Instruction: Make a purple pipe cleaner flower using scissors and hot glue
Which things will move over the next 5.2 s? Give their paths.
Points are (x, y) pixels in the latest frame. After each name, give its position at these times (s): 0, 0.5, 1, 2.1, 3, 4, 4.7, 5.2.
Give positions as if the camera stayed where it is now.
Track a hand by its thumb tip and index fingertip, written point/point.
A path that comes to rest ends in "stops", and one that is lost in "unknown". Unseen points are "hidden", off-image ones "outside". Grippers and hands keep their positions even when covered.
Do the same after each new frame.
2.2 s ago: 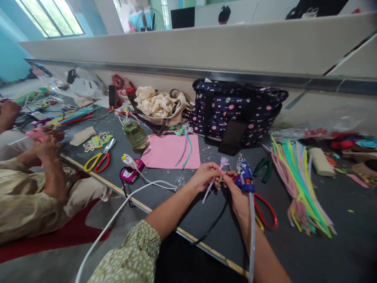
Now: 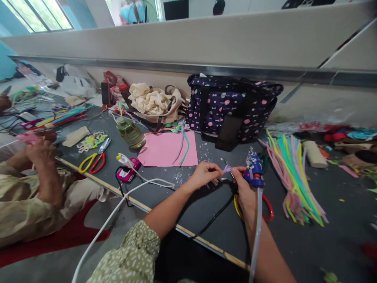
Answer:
blue hot glue gun: (254, 170) (253, 171) (254, 171) (250, 171) (239, 170) (232, 175) stops
purple pipe cleaner flower: (223, 172) (224, 172) (224, 170) (222, 169) (212, 162) (211, 158) stops
left hand: (224, 173)/(222, 177) (225, 174)/(223, 177) (224, 172)/(221, 175) (223, 170)/(221, 174) (215, 160)/(214, 164) (214, 159)/(213, 162) stops
right hand: (234, 169)/(239, 169) (233, 169)/(238, 170) (236, 169)/(241, 168) (232, 171)/(238, 168) (227, 173)/(230, 173) (219, 177)/(222, 176) stops

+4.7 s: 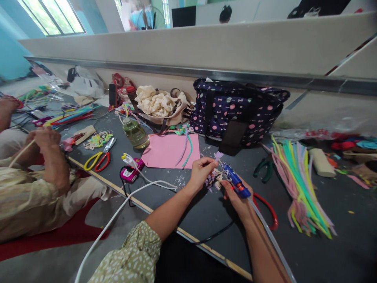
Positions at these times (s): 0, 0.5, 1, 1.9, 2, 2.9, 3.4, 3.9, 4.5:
blue hot glue gun: (234, 180) (235, 180) (238, 174) (224, 167) (228, 167) (240, 171) (247, 173) (260, 172) (255, 172)
purple pipe cleaner flower: (215, 161) (215, 161) (204, 159) (198, 159) (200, 158) (211, 169) (212, 170) (222, 169) (225, 174)
left hand: (218, 163)/(217, 165) (217, 162)/(216, 164) (208, 154)/(208, 157) (200, 151)/(202, 154) (203, 151)/(203, 155) (223, 168)/(219, 171) (227, 171)/(222, 174) (223, 169)/(223, 175) (221, 176)/(224, 181)
right hand: (221, 182)/(224, 180) (222, 182)/(225, 181) (226, 177)/(229, 176) (218, 174)/(223, 172) (219, 173)/(225, 173) (223, 175)/(228, 171) (229, 172)/(231, 172) (239, 170)/(240, 172) (236, 172)/(242, 172)

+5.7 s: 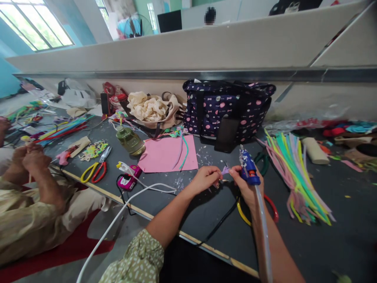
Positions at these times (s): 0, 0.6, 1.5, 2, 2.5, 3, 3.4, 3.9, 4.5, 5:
blue hot glue gun: (249, 167) (248, 168) (259, 169) (248, 170) (234, 174) (232, 175) (234, 174) (234, 174) (244, 173) (238, 181)
purple pipe cleaner flower: (223, 172) (223, 173) (220, 167) (208, 164) (205, 162) (205, 163) (205, 165) (205, 165) (210, 157) (198, 176)
left hand: (219, 176)/(222, 180) (219, 176)/(223, 181) (222, 168)/(222, 172) (212, 160)/(211, 163) (207, 158)/(207, 159) (207, 158)/(207, 159) (207, 158)/(208, 159) (208, 158)/(208, 159) (210, 159)/(210, 160) (200, 166)/(200, 165)
right hand: (231, 170)/(237, 170) (231, 170)/(238, 170) (237, 168)/(245, 167) (233, 171)/(234, 170) (225, 178)/(224, 178) (222, 179)/(221, 180) (225, 178)/(223, 179) (225, 178)/(222, 180) (242, 171)/(231, 175) (234, 183)/(226, 187)

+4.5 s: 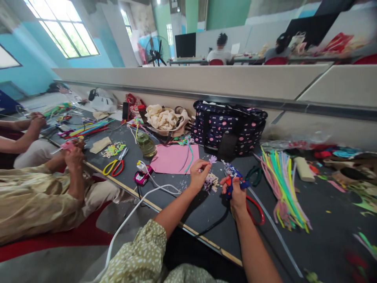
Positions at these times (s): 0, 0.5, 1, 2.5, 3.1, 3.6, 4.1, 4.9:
blue hot glue gun: (237, 179) (232, 185) (232, 188) (225, 190) (222, 191) (223, 192) stops
purple pipe cleaner flower: (211, 164) (200, 178) (201, 184) (200, 192) (200, 189) stops
left hand: (211, 165)/(211, 166) (203, 170)/(203, 170) (201, 172)/(202, 174) (202, 176)/(203, 178) (204, 178)/(203, 183) (205, 179)/(205, 183) stops
right hand: (235, 177)/(227, 180) (229, 186)/(223, 189) (222, 191)/(223, 189) (216, 189)/(214, 196) (213, 193)/(213, 197) (213, 193)/(215, 195) (214, 194)/(217, 196) (213, 196)/(220, 202)

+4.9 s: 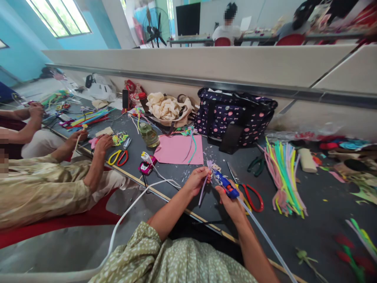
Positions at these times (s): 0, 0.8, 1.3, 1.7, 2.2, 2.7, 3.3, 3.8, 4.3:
blue hot glue gun: (226, 185) (227, 187) (238, 176) (226, 173) (222, 176) (228, 174) (233, 176) (239, 175) (237, 173)
purple pipe cleaner flower: (206, 178) (202, 178) (199, 183) (195, 184) (193, 183) (199, 185) (207, 184) (206, 185) (202, 192)
left hand: (211, 171)/(210, 174) (207, 169)/(206, 173) (203, 168)/(202, 170) (197, 166)/(197, 168) (195, 168)/(195, 170) (201, 171)/(201, 173) (209, 174)/(209, 175) (210, 177)/(210, 178) (211, 184)/(211, 185)
right hand: (217, 186)/(222, 191) (217, 188)/(224, 194) (229, 180)/(232, 179) (219, 178)/(223, 177) (218, 181)/(222, 178) (217, 178)/(221, 179) (219, 180)/(220, 179) (223, 178)/(226, 178) (221, 178)/(225, 178)

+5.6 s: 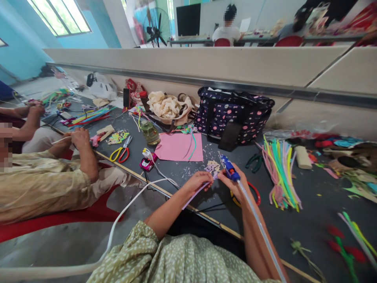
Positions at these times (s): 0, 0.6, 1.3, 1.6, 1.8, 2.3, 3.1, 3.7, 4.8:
blue hot glue gun: (230, 168) (239, 167) (231, 181) (235, 178) (233, 179) (236, 165) (233, 163) hidden (230, 182)
purple pipe cleaner flower: (204, 186) (205, 179) (201, 174) (201, 176) (202, 177) (206, 178) stops
left hand: (214, 180)/(212, 181) (211, 172)/(209, 174) (204, 165)/(205, 168) (205, 166)/(207, 169) (206, 167)/(207, 169) (211, 171)/(210, 175) (211, 172)/(211, 175) (209, 168)/(208, 169) (207, 168)/(205, 169)
right hand: (218, 174)/(224, 173) (223, 171)/(228, 169) (221, 181)/(219, 184) (221, 178)/(221, 180) (220, 179)/(219, 182) (221, 166)/(225, 166) (219, 166)/(224, 165) unknown

